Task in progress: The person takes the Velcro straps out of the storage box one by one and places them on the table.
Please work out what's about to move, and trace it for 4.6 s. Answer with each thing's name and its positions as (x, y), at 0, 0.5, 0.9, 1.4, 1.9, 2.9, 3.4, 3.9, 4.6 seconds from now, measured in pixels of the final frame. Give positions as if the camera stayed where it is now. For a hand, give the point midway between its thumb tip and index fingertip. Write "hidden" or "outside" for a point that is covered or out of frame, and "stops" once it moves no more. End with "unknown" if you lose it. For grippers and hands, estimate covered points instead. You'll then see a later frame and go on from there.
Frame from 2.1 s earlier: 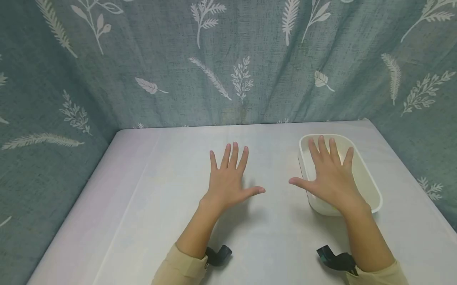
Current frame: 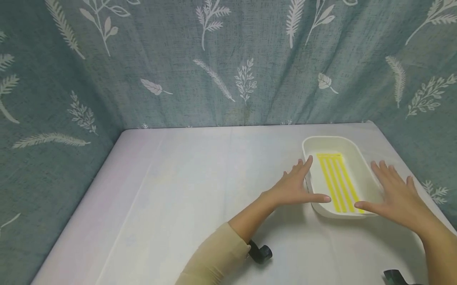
white plastic storage box: (341, 177) (342, 177) (341, 176) (336, 176) (326, 174) (309, 173) (301, 173) (293, 173) (283, 174)
left hand: (313, 175) (314, 179) (313, 181) (306, 180) unknown
right hand: (356, 181) (361, 186) (362, 187) (355, 188) (344, 185) (327, 185) (318, 184) (310, 185) (299, 186)

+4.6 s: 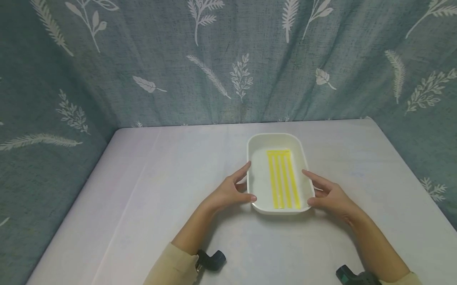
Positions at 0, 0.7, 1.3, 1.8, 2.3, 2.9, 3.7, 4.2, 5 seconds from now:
white plastic storage box: (280, 173) (270, 174) (265, 175) stops
yellow Velcro strap: (293, 179) (293, 179) (293, 179) (293, 179) (293, 179) (293, 179) (293, 179) (293, 179) (280, 179)
left hand: (248, 179) (238, 181) (234, 181) (233, 181) (224, 164) (250, 140) (268, 150) (271, 156) (274, 157)
right hand: (296, 185) (287, 188) (283, 188) stops

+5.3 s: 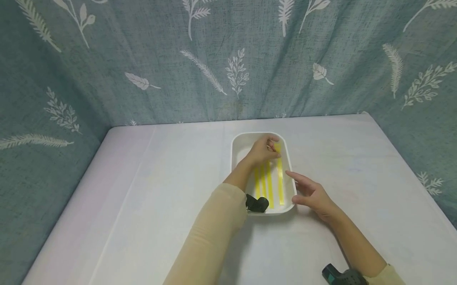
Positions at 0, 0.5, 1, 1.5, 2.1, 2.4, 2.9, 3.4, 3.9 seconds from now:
yellow Velcro strap: (280, 175) (284, 161) (283, 147) (278, 144) (256, 139) (242, 142) (213, 158) (212, 178) (213, 181)
left hand: (273, 148) (277, 138) (281, 127) (277, 121) (255, 117) (241, 117) (211, 134) (210, 154) (210, 157)

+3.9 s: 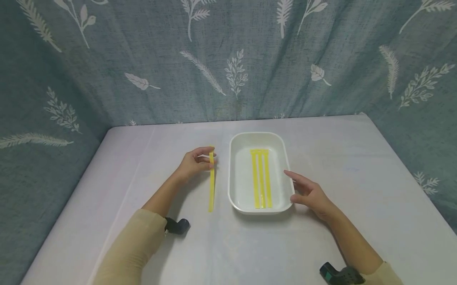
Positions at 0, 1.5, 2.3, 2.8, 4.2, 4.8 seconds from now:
left hand: (209, 157) (210, 148) (231, 129) (255, 133) (263, 156) (266, 157)

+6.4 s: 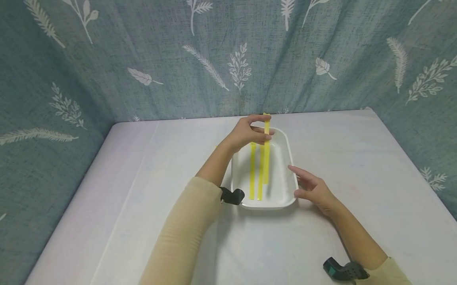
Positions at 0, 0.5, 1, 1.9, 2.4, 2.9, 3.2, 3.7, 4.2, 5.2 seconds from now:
yellow Velcro strap: (267, 150) (252, 145) (228, 149) (201, 166) (203, 177) stops
left hand: (265, 128) (249, 124) (224, 123) (197, 145) (200, 155) (203, 156) (204, 157) (205, 158) (204, 143) (250, 118)

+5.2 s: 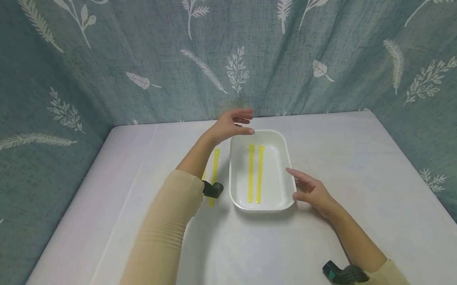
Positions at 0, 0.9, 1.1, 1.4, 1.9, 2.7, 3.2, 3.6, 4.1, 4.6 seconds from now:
yellow Velcro strap: (260, 174) (260, 174) (260, 174) (260, 174) (273, 176) (274, 176) (281, 172) (279, 166) (276, 161) (266, 156)
left hand: (248, 121) (260, 144) (256, 148) (255, 153) (265, 154) (270, 156) (275, 146) (275, 141) (274, 137) (266, 133)

